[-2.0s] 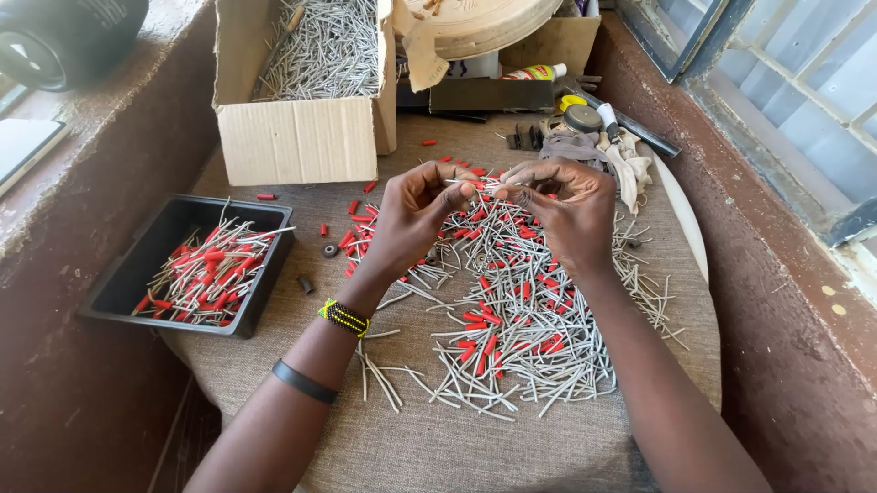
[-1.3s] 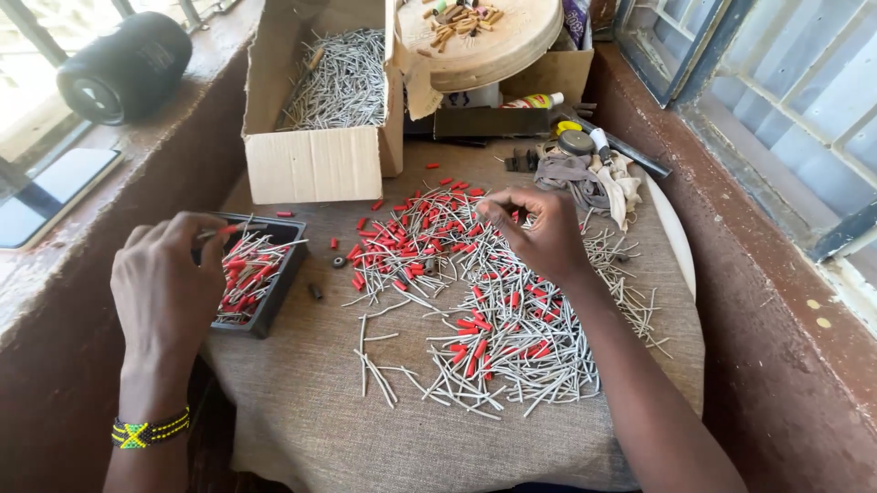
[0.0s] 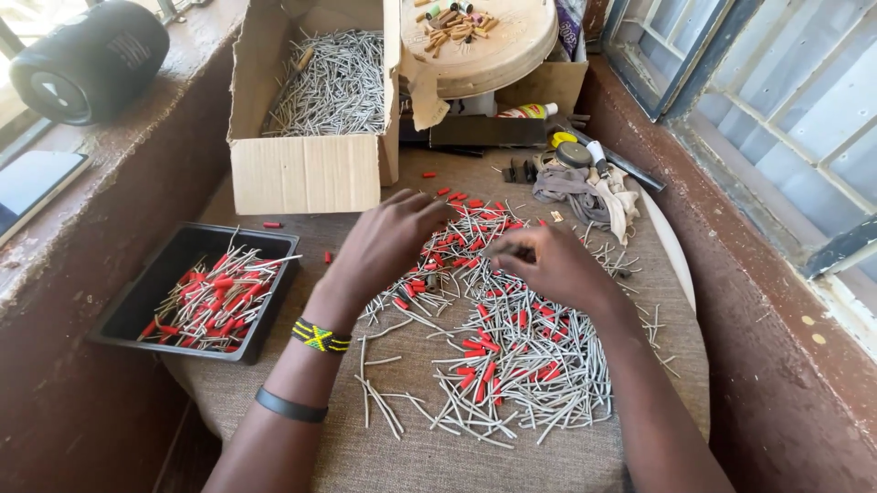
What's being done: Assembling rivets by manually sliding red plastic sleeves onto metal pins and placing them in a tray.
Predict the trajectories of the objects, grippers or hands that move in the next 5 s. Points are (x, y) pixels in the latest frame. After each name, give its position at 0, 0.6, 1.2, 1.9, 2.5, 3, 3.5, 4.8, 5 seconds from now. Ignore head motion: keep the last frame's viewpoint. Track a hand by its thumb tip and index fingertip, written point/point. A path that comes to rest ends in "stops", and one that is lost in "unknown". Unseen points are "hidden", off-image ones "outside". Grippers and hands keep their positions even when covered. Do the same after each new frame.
red plastic sleeve: hidden hidden hidden (460, 228) (469, 227) (478, 227) (477, 230) (480, 221) (481, 220)
left hand: (441, 224)/(449, 220) (460, 246)/(469, 241) (457, 225)/(460, 207) (461, 224)/(460, 201) (468, 232)/(466, 202) (471, 232)/(467, 203) (475, 232)/(468, 195) (477, 227)/(477, 215) (478, 229)/(476, 215)
right hand: (500, 267)/(489, 260) (471, 296)/(472, 276) (487, 239)/(476, 226) (498, 229)/(491, 217) (501, 222)/(495, 213) (504, 213)/(499, 212) (494, 224)/(489, 223) (505, 218)/(493, 216) (505, 225)/(496, 217)

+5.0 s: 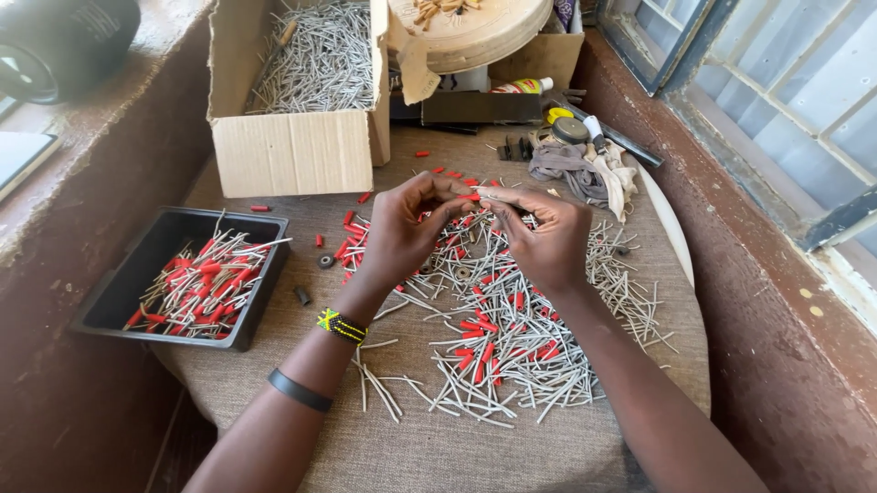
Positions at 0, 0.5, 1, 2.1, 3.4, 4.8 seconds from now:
red plastic sleeve: (473, 197) (451, 189) (458, 193) (462, 197) hidden hidden
thin metal pins: (488, 197) (477, 189) (481, 194) (481, 198) (273, 252) hidden
left hand: (470, 207)/(468, 192) (453, 193)/(450, 179) (455, 199)/(451, 184) (462, 202)/(463, 192) (294, 240)/(305, 226) (457, 213)/(464, 208)
right hand: (498, 201)/(488, 194) (507, 184)/(495, 175) (507, 185)/(494, 181) (488, 199)/(488, 188) (504, 185)/(501, 164) (471, 224)/(460, 214)

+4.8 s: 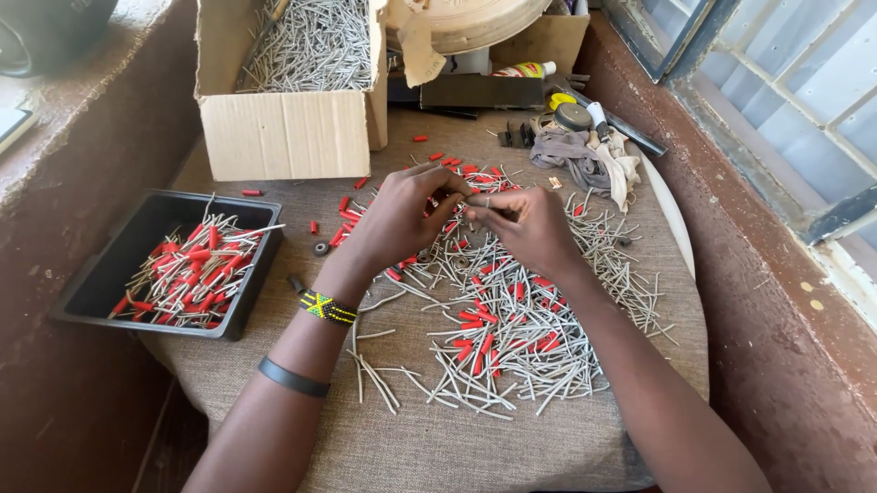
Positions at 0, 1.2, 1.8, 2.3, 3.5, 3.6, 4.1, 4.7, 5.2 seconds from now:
red plastic sleeve: hidden (462, 188) (455, 189) (460, 186) (465, 185) (467, 183) (464, 184) (465, 166) (462, 162)
thin metal pins: (470, 203) (477, 192) (472, 194) (479, 187) (483, 187) (485, 183) (481, 184) (481, 179) (476, 176)
left hand: (460, 199)/(466, 194) (466, 190)/(467, 173) (460, 189)/(460, 170) (464, 190)/(460, 171) (469, 190)/(461, 169) (471, 187)/(464, 171) (470, 187)/(463, 172) (474, 173)/(468, 152) (469, 169)/(465, 144)
right hand: (474, 211)/(462, 200) (489, 190)/(478, 184) (479, 200)/(466, 197) (508, 179)/(496, 164) (500, 182)/(496, 174) (502, 179)/(496, 173) (496, 176)/(490, 170) (497, 179)/(494, 166) (499, 180)/(485, 178)

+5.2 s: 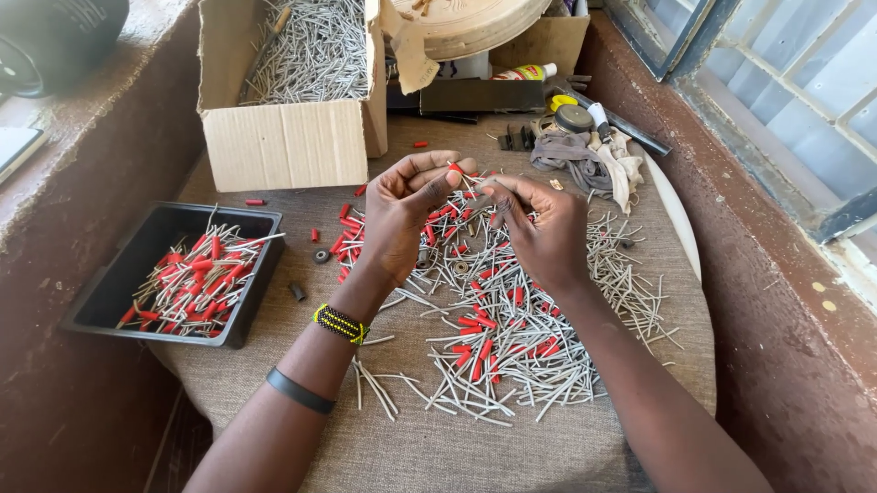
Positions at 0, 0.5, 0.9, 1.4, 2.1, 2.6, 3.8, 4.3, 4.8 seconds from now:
thin metal pins: (470, 182) (471, 185) (471, 188) (476, 194) (473, 188) hidden (448, 170) (450, 171) (456, 176)
left hand: (462, 176)/(458, 151) (459, 180)/(461, 153) (454, 180)/(457, 156) (464, 182)/(461, 152) (462, 177)/(461, 162) (477, 187)/(480, 179) (444, 165)/(438, 177) (457, 173)/(457, 175) (440, 163)/(448, 161)
right hand: (493, 186)/(479, 184) (488, 188)/(474, 185) (482, 188)/(470, 195) (485, 187)/(473, 213) (474, 195)/(460, 220) (481, 188)/(468, 232) (486, 224)/(480, 221) (480, 235)/(481, 227) (500, 179)/(493, 174)

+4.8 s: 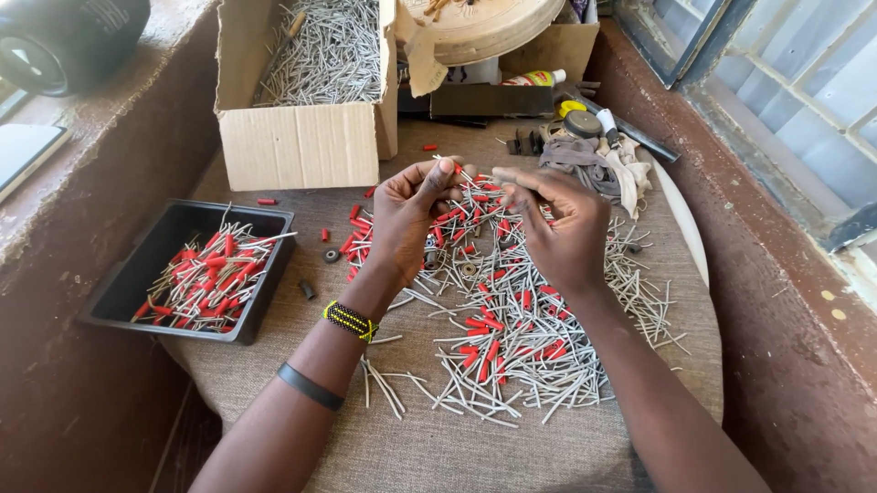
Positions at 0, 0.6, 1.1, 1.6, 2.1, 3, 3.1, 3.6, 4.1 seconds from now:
red plastic sleeve: (456, 168) (464, 174) (467, 174) (484, 185) (480, 186) (484, 183) stops
left hand: (451, 164)/(459, 163) (458, 166)/(463, 169) (468, 167)/(471, 167) (479, 179)/(479, 179) (476, 175)/(476, 183) (472, 178)/(471, 172) (472, 178)/(472, 172) (473, 172)/(472, 160) (467, 170)/(463, 157)
right hand: (511, 182)/(505, 176) (497, 188)/(494, 184) (502, 184)/(500, 185) (494, 191)/(495, 187) (488, 190)/(491, 189) (493, 195)/(493, 188) (492, 192)/(494, 187) (498, 190)/(497, 186) (494, 193)/(494, 177)

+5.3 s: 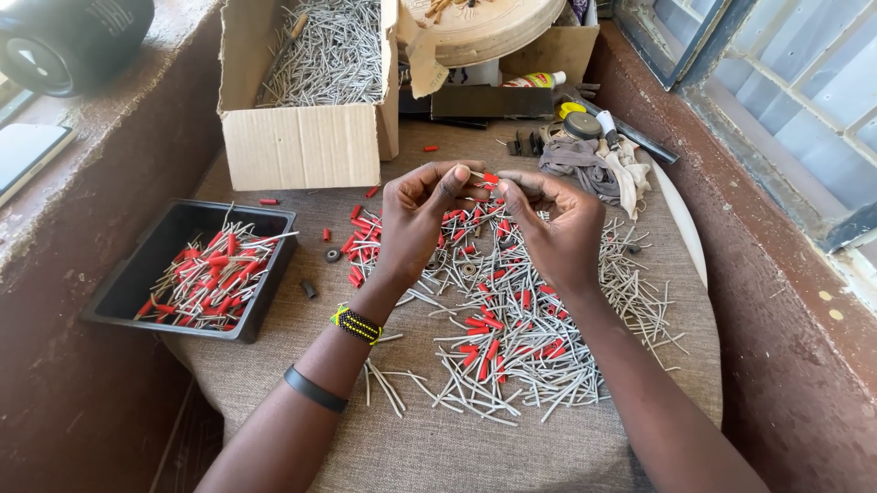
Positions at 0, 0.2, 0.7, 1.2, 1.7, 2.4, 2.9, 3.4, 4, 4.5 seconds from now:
thin metal pins: (481, 177) (495, 182) (506, 190) (504, 184) hidden hidden hidden hidden hidden hidden
thin metal pins: hidden hidden hidden hidden hidden hidden hidden (492, 216) (515, 189) (512, 197)
left hand: (468, 171)/(480, 166) (464, 166)/(473, 159) (484, 187)/(481, 182) (491, 189)/(485, 164) (231, 207)/(218, 189) (412, 214)/(428, 221) (435, 201)/(439, 187) (440, 195)/(441, 190) (466, 199)/(470, 179) (475, 205)/(478, 188)
right hand: (504, 182)/(497, 178) (487, 190)/(494, 170) (495, 191)/(498, 182) (495, 187)/(499, 174) (501, 193)/(491, 186) (503, 216)/(494, 201) (483, 275)/(489, 266) (493, 214)/(487, 211) (515, 192)/(515, 176) (508, 196)/(499, 192)

